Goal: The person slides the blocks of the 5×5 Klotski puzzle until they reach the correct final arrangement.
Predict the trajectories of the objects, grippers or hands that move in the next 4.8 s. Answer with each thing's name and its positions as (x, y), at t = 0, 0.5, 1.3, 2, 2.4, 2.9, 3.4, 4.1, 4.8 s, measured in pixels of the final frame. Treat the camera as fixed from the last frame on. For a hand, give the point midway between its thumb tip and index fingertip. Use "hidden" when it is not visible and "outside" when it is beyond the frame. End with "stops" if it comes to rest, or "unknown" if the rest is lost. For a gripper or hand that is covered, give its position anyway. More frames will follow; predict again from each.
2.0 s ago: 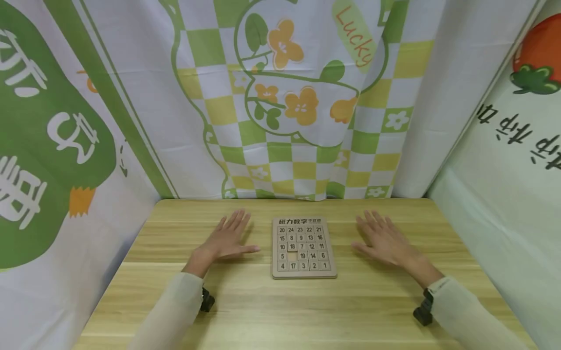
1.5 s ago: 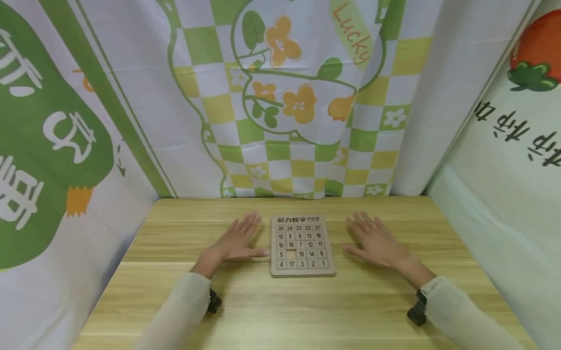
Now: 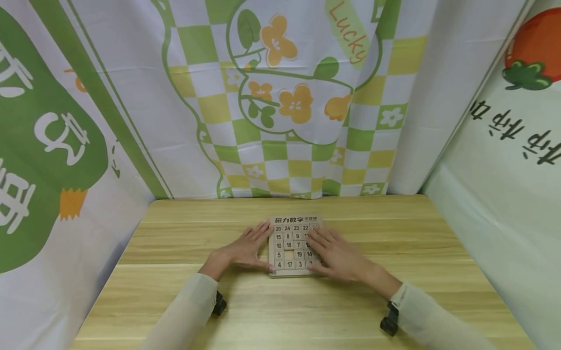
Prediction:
right hand: (310, 250) (299, 257) (291, 261) (292, 269) (293, 269) (302, 263) (305, 259) (295, 260) (308, 253)

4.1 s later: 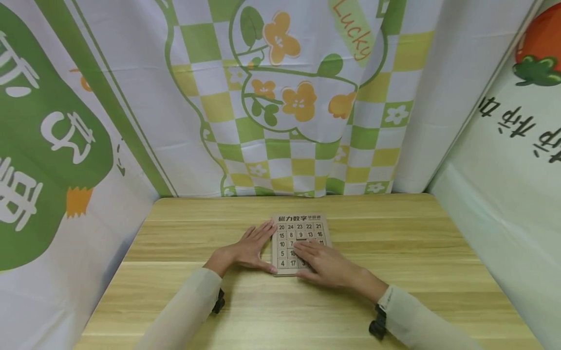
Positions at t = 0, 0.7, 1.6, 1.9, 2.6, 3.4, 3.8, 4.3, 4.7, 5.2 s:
right hand: (298, 259) (311, 252) (318, 255) unknown

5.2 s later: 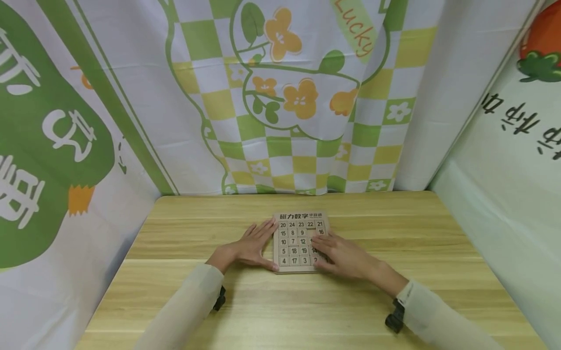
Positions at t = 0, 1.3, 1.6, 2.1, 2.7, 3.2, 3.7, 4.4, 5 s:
right hand: (316, 251) (309, 245) (314, 244) (318, 244) (306, 244) (301, 245) (309, 243) (302, 250) (301, 244)

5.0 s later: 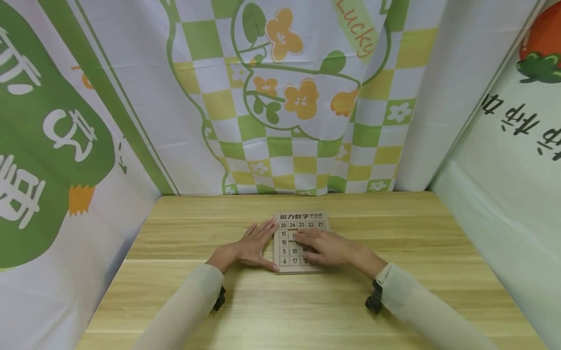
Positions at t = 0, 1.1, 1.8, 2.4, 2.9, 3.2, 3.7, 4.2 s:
right hand: (301, 245) (313, 240) (320, 247) (313, 250) (309, 250) (313, 249) (319, 257) (323, 264)

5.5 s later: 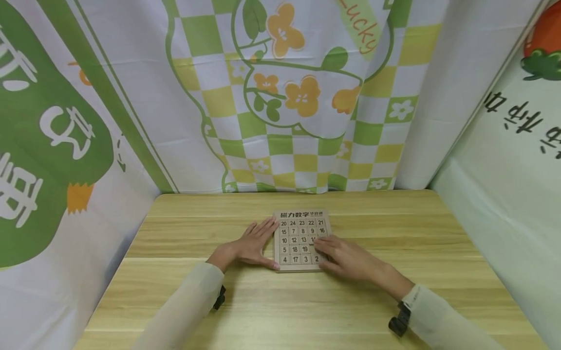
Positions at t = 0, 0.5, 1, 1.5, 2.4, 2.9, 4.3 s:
right hand: (320, 252) (319, 252) (311, 256) (302, 260) (311, 260) (310, 262) (300, 270)

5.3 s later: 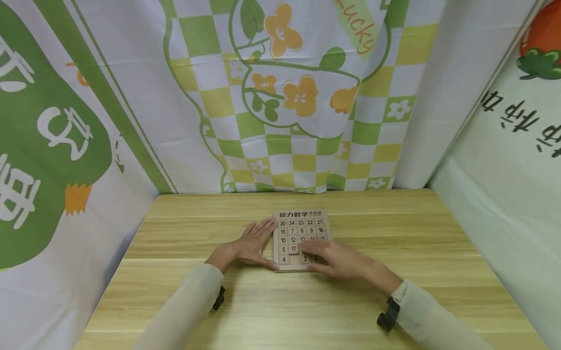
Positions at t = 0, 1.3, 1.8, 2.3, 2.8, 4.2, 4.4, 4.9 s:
right hand: (307, 256) (328, 265) (329, 266) (321, 269) (319, 268) (324, 231) stops

